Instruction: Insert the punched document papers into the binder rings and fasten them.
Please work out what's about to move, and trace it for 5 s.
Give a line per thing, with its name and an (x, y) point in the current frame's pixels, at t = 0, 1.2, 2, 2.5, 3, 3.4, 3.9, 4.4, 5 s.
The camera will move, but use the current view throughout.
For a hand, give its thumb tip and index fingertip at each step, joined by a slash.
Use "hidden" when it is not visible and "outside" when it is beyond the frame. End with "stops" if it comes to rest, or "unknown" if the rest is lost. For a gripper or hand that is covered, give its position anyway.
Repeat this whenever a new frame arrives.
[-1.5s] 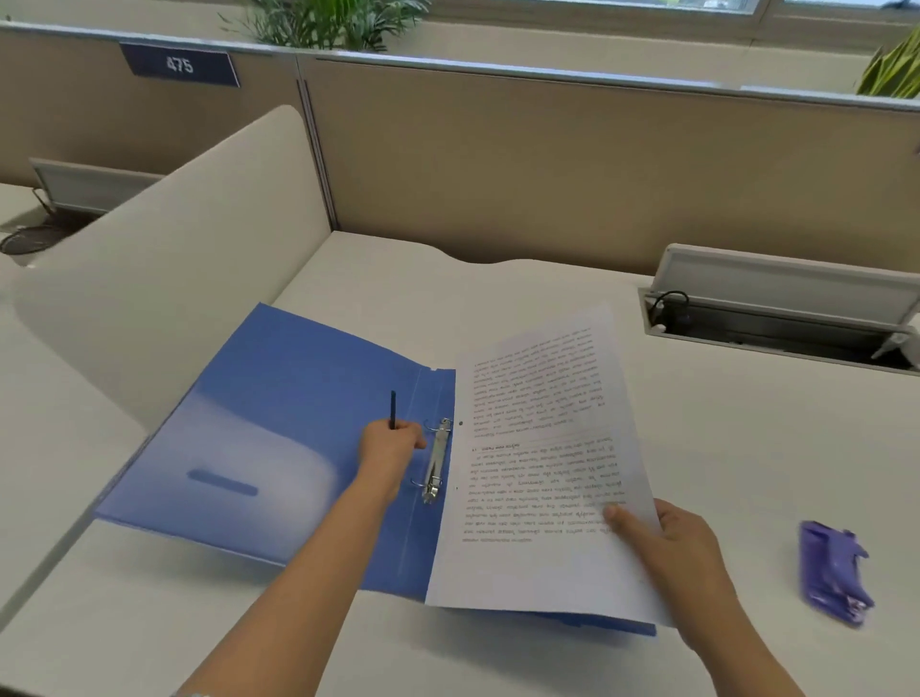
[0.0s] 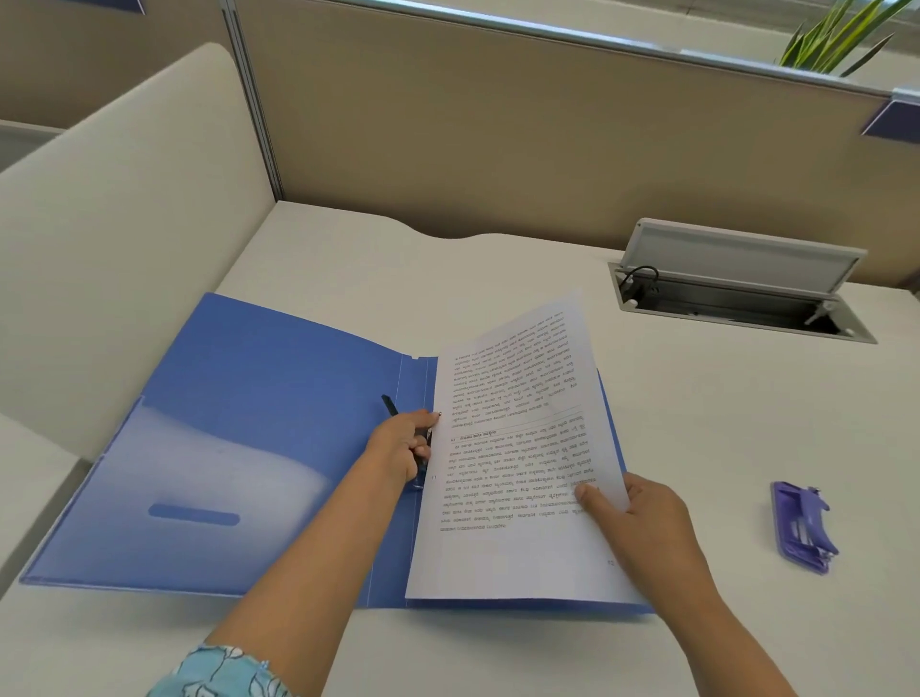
punched printed papers: (515, 460) (526, 472) (529, 468) (513, 456) (520, 465) (528, 466) (530, 472) (523, 477) (521, 475)
black plastic paper clamp bar: (401, 425) (399, 484) (396, 489) (394, 492) (396, 492) (401, 491) (407, 483) (375, 446) (436, 453)
left hand: (437, 422)/(436, 420) (440, 485)/(436, 495) (440, 487)/(440, 491) (437, 490)/(430, 496) (439, 492)/(436, 496) (444, 493)/(447, 495) (441, 497)/(426, 508) (401, 450)/(397, 459) (436, 434)/(448, 430)
right hand: (582, 479)/(581, 493) (590, 490)/(591, 496) (585, 484)/(590, 494) (555, 449)/(557, 460) (564, 461)/(561, 464) (573, 463)/(568, 463) (584, 482)/(590, 489) (591, 503)/(634, 482) (431, 451)/(442, 437)

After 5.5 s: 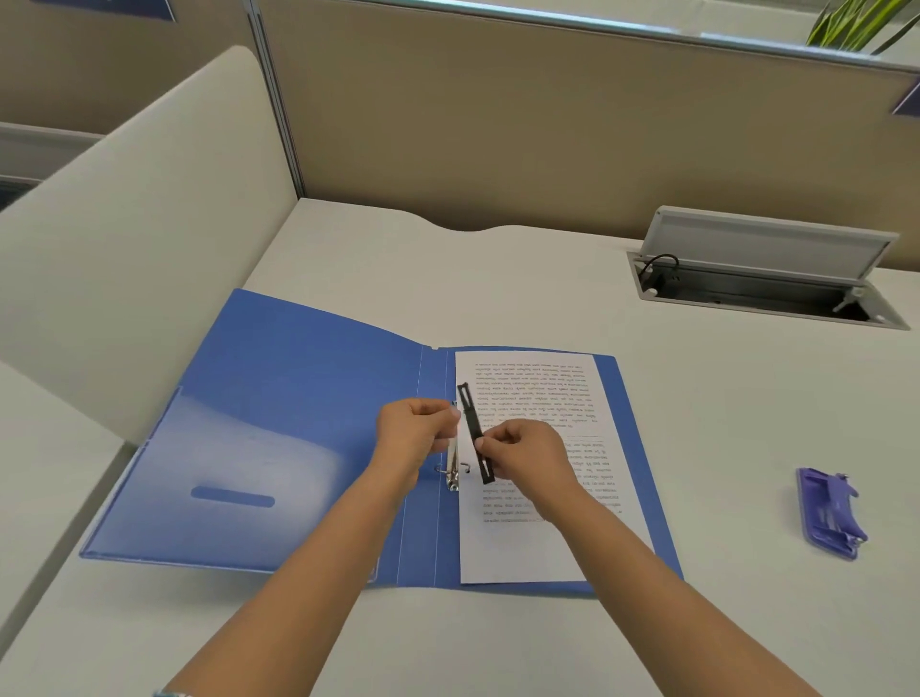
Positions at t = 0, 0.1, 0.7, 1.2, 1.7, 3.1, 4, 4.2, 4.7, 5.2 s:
blue ring binder: (394, 453) (394, 453) (394, 453) (394, 453) (394, 453) (394, 453) (394, 453) (397, 452) (410, 466) (420, 467)
left hand: (455, 413)/(454, 410) (447, 416)/(446, 409) (448, 434)/(455, 430) (448, 444)/(455, 438) (450, 446)/(456, 442) (456, 468)/(460, 453) (469, 464)/(437, 480) (446, 483)/(442, 497) (454, 497)/(452, 483) (475, 447)/(444, 473)
right hand: (476, 441)/(476, 446) (483, 438)/(485, 446) (468, 442)/(467, 449) (467, 444)/(470, 450) (463, 445)/(467, 449) (468, 458)/(473, 436) (539, 482)/(571, 448) (583, 489)/(621, 464) (598, 491)/(611, 475) (600, 485)/(610, 474)

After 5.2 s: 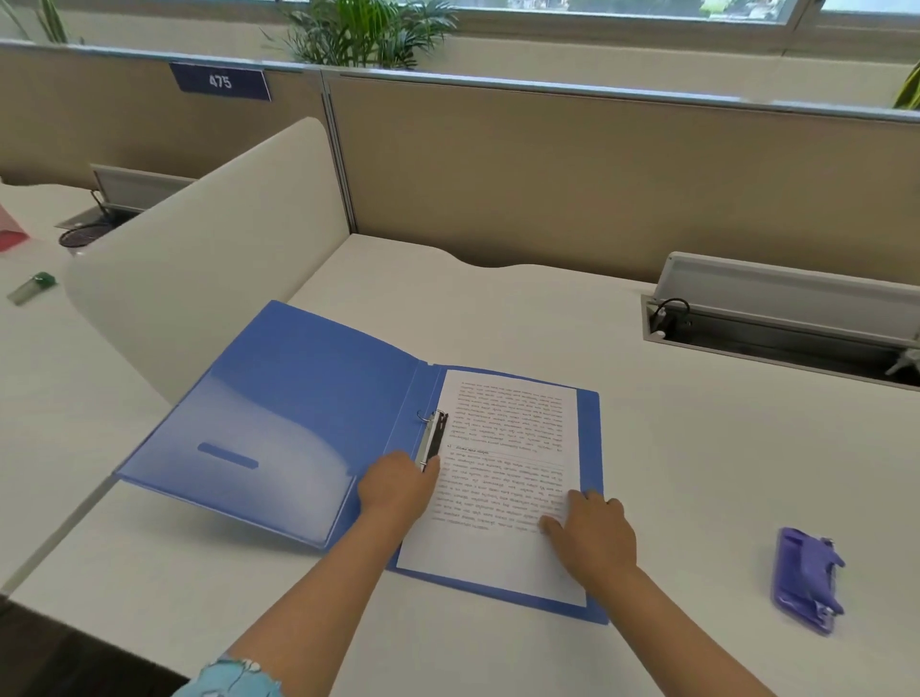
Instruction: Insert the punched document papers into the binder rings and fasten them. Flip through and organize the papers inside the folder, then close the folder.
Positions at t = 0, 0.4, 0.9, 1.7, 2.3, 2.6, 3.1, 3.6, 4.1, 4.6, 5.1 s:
blue ring binder: (382, 458) (380, 449) (379, 456) (376, 454) (392, 460) (458, 470) (470, 466) stops
punched printed papers: (500, 479) (500, 479) (500, 479) (500, 479) (518, 482) (585, 486) (546, 480) (498, 477) (500, 474) (504, 475) (487, 470)
left hand: (435, 450)/(409, 471) (435, 454)/(408, 470) (364, 403)/(338, 409) (318, 430)/(303, 417) (347, 445)/(338, 436) (410, 466)/(403, 456) (490, 325)/(482, 379) (384, 394)/(365, 395) (354, 405)/(350, 408) (556, 442)/(546, 444) (585, 450)/(576, 446)
right hand: (546, 503)/(565, 497) (542, 500)/(563, 497) (544, 497)/(565, 491) (535, 518)/(572, 478) (578, 497)/(591, 517) (654, 491)/(666, 518) (489, 375)/(514, 399) (578, 463)/(593, 466) (618, 560)/(678, 533) (639, 482)/(647, 502) (572, 464)/(578, 472)

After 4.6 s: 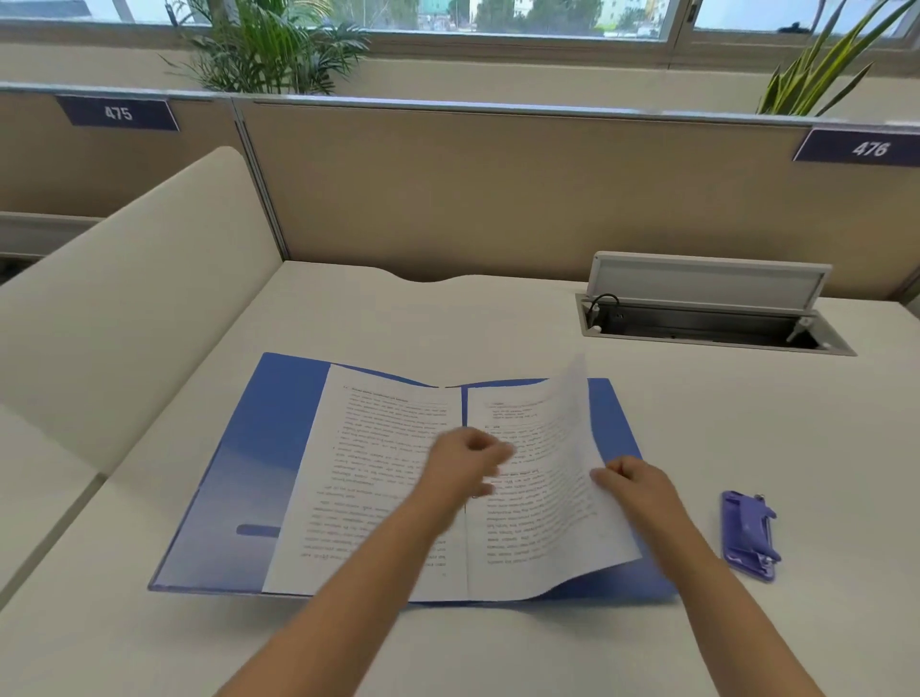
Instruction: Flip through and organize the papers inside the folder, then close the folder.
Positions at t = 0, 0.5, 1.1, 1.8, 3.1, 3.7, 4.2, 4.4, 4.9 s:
blue ring binder: (428, 481) (428, 481) (428, 481) (428, 481) (428, 481) (428, 481) (428, 481) (428, 481) (449, 487)
punched printed papers: (467, 486) (450, 484) (457, 484) (490, 479) (436, 485) (387, 482) (386, 484) (386, 486) (388, 493)
left hand: (513, 446)/(503, 449) (540, 449)/(532, 446) (527, 465)/(528, 455) (414, 432)/(382, 436) (498, 434)/(489, 445) (337, 439)/(327, 444) (313, 455)/(304, 457) (323, 458)/(309, 461) (345, 482)/(308, 484)
right hand: (594, 472)/(603, 489) (529, 465)/(537, 471) (543, 466)/(539, 463) (617, 469)/(627, 499) (479, 466)/(492, 481) (590, 529)/(620, 487) (588, 531)/(619, 488) (588, 532)/(621, 490) (490, 511)/(505, 466)

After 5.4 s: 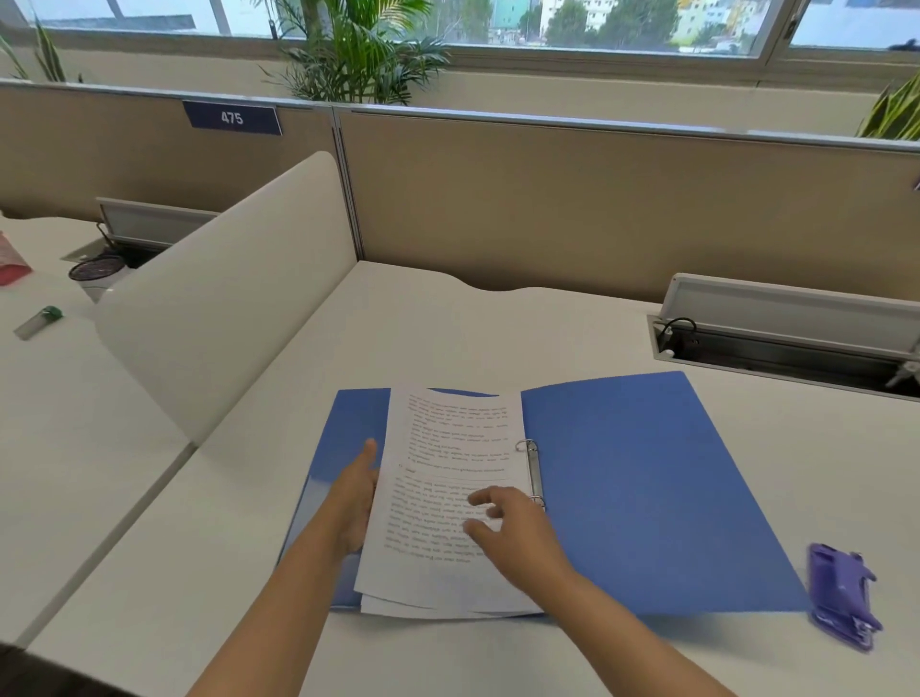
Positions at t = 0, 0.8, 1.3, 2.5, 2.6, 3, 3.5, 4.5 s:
blue ring binder: (529, 492) (511, 490) (500, 490) stops
punched printed papers: (453, 499) (463, 493) (522, 486) (541, 496) (540, 496) (546, 496) stops
left hand: (377, 439)/(419, 471) (390, 426)/(445, 451) (405, 434)/(440, 445) (404, 418)/(449, 436) (389, 417)/(450, 436) (441, 442)/(468, 447) (441, 436)/(468, 443) (435, 430)/(461, 436)
right hand: (465, 513)/(467, 492) (426, 504)/(429, 512) (641, 470)/(666, 496) (699, 529)/(725, 520) (618, 492)/(639, 476) (410, 481)/(427, 485) (437, 487)/(441, 493) (710, 510)/(737, 537)

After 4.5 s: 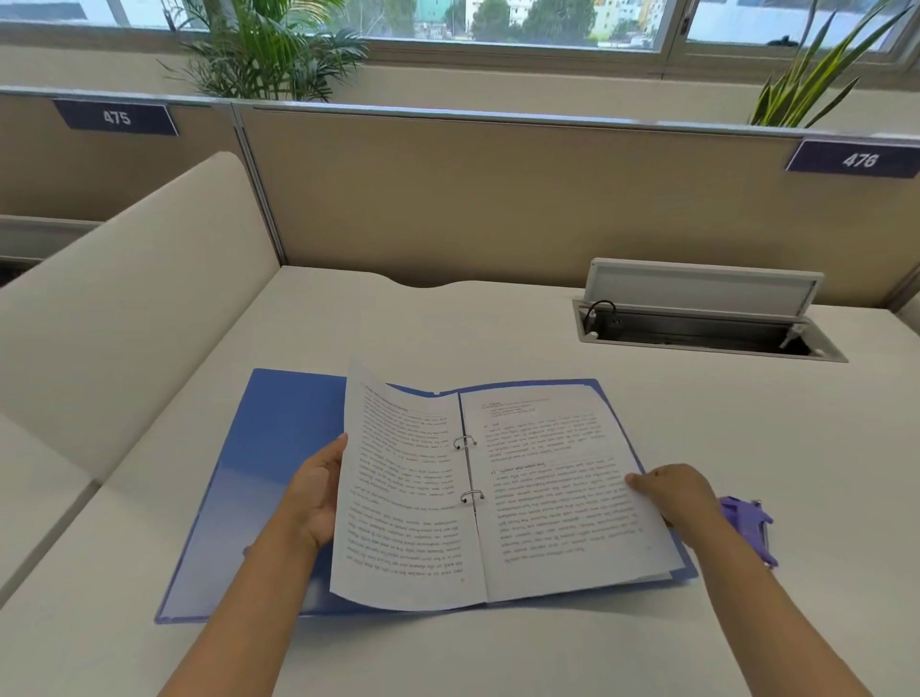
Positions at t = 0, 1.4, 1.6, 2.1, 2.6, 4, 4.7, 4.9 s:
blue ring binder: (428, 489) (428, 489) (428, 489) (428, 489) (428, 489) (545, 449) (526, 444) (509, 423)
punched printed papers: (477, 492) (481, 488) (498, 483) (558, 489) (563, 487) (602, 492) hidden hidden
left hand: (359, 435)/(387, 438) (382, 438)/(392, 443) (395, 438)/(398, 441) (495, 468)/(473, 451) (516, 498)/(487, 466) (555, 496)/(520, 434) (547, 526)/(511, 494) (527, 500)/(495, 475)
right hand: (630, 479)/(653, 501) (407, 480)/(415, 493) (463, 457)/(481, 474) (617, 466)/(639, 478) (635, 494)/(653, 506) (631, 453)/(625, 460) (614, 525)/(610, 528) (596, 504)/(589, 515)

